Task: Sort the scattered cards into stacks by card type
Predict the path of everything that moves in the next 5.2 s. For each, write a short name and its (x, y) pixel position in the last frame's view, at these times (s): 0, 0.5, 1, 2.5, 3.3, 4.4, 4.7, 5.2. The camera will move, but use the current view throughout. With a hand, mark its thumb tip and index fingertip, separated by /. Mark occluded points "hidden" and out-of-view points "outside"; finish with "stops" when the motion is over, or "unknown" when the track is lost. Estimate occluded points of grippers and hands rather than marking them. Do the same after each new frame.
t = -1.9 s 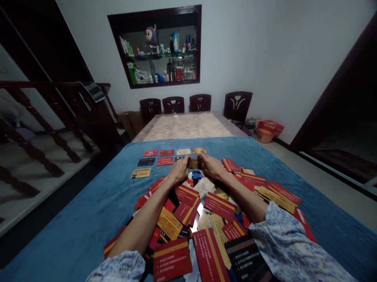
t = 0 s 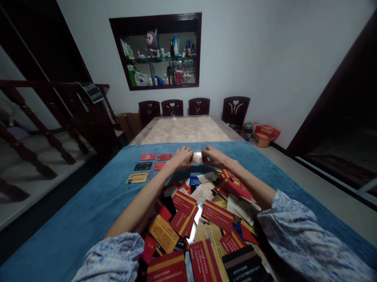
left hand: (190, 164)/(192, 160) (192, 157)/(193, 156) (189, 159)/(192, 159) (192, 163)/(197, 159) (198, 178)/(201, 182) (201, 179)/(202, 180) (198, 177)/(200, 180) (194, 170)/(198, 173)
right hand: (205, 164)/(204, 159) (205, 157)/(203, 155) (203, 158)/(201, 157) (209, 160)/(204, 159) (213, 174)/(208, 174) (211, 178)/(207, 178) (208, 176)/(207, 179) (213, 175)/(212, 177)

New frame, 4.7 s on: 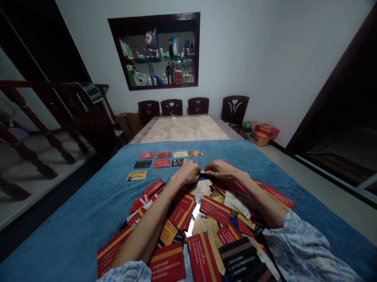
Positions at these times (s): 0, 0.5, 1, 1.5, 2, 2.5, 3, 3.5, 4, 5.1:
black card: (203, 172) (203, 169) (203, 165) (203, 163) (202, 164) (200, 164) (199, 166) (200, 166) (198, 165) (200, 162)
left hand: (197, 174)/(199, 177) (193, 167)/(197, 170) (193, 167)/(198, 169) (192, 166)/(197, 167) (195, 162)/(200, 162) (191, 162)/(194, 162) (189, 167)/(194, 162) (190, 169)/(194, 160) (188, 169)/(193, 161) (193, 170)/(195, 158)
right hand: (206, 173)/(205, 175) (212, 172)/(210, 174) (212, 168)/(210, 170) (209, 160)/(207, 160) (205, 163)/(204, 164) (208, 165)/(203, 163) (208, 166)/(203, 162) (210, 169)/(203, 160) (211, 168)/(203, 160) (208, 169)/(203, 157)

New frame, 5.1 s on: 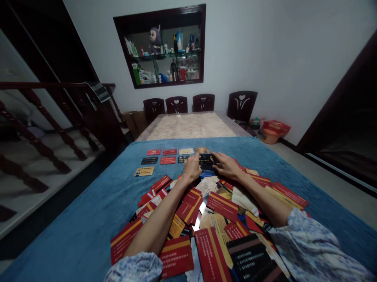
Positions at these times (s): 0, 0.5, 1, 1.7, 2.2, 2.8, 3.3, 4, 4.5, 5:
black card: (206, 159) (206, 156) (196, 153) (184, 153) (185, 156) (185, 157) (185, 158) (182, 160) stops
left hand: (199, 166)/(200, 155) (197, 161)/(202, 152) (189, 160)/(193, 149) (176, 158)/(182, 151) (177, 163)/(182, 156) (177, 164)/(183, 160) (176, 163)/(181, 159) (192, 172)/(200, 168) (190, 179)/(203, 177) (196, 176)/(199, 174)
right hand: (214, 166)/(209, 153) (212, 163)/(209, 151) (203, 160)/(200, 149) (192, 159)/(191, 151) (192, 163)/(191, 156) (191, 164)/(192, 159) (191, 164)/(190, 155) (205, 166)/(200, 165) (208, 172)/(204, 173) (207, 175)/(203, 171)

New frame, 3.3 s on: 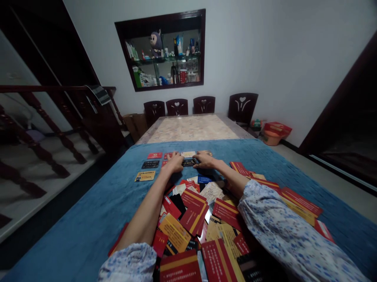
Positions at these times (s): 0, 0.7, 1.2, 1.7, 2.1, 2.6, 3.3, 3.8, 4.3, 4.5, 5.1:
blue card: (204, 179) (204, 179) (206, 181) (205, 178) (206, 178) (206, 175) (208, 167) (209, 165) (207, 166) (207, 166) (205, 170)
left hand: (178, 167)/(184, 163) (195, 176)/(203, 172) (194, 184)/(207, 181) (199, 181)/(203, 178) (202, 180)/(203, 179) (197, 176)/(201, 176) (198, 170)/(201, 175) (193, 166)/(200, 165) (200, 167)/(206, 162) (200, 168)/(207, 162) (196, 170)/(201, 165)
right hand: (194, 167)/(192, 159) (208, 170)/(204, 169) (212, 176)/(208, 177) (211, 179)/(207, 175) (207, 179)/(204, 174) (209, 177)/(206, 174) (212, 165)/(210, 164) (210, 163)/(209, 163) (209, 166)/(208, 166) (208, 167)/(207, 166) (213, 170)/(206, 164)

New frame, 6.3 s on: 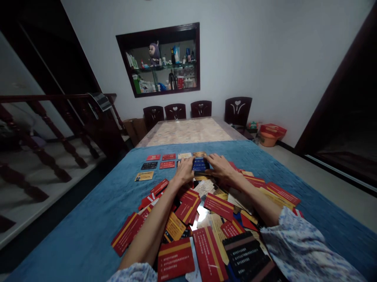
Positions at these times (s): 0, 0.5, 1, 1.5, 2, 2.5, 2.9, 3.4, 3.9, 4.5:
red card: hidden hidden hidden hidden hidden (225, 169) (227, 166) (223, 167) (215, 171) (213, 171)
left hand: (192, 171)/(196, 160) (197, 167)/(199, 159) (195, 166)/(197, 159) (193, 165)/(196, 162) (193, 165)/(195, 162) (194, 166)/(197, 162) (198, 170)/(202, 166) (205, 174)/(209, 168) (208, 173)/(213, 170) (207, 176)/(213, 175)
right hand: (207, 171)/(203, 159) (210, 167)/(206, 158) (207, 166)/(205, 158) (205, 165)/(204, 159) (205, 166)/(205, 159) (212, 159)/(210, 154) (224, 162)/(229, 162) (222, 168)/(226, 170) (216, 173)/(215, 173) (213, 174)/(212, 172)

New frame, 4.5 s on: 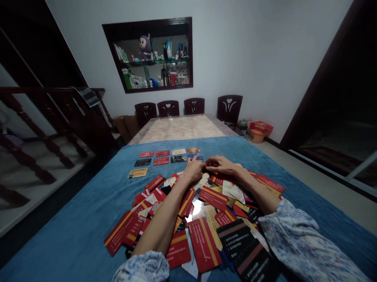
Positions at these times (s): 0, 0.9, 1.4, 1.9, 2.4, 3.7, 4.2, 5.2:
red card: (206, 166) (203, 164) (203, 161) (203, 162) (202, 159) (189, 159) (174, 152) (163, 154)
left hand: (201, 171)/(207, 170) (193, 165)/(201, 161) (195, 163)/(201, 158) (194, 161)/(199, 156) (192, 159)/(197, 154) (181, 163)/(184, 157) (167, 159)/(170, 152) (156, 157)/(159, 157)
right hand: (207, 168)/(206, 166) (207, 161)/(207, 165) (208, 159)/(206, 160) (208, 168)/(204, 157) (208, 165)/(204, 155) (196, 166)/(191, 155) (180, 157)/(178, 151) (169, 157)/(169, 154)

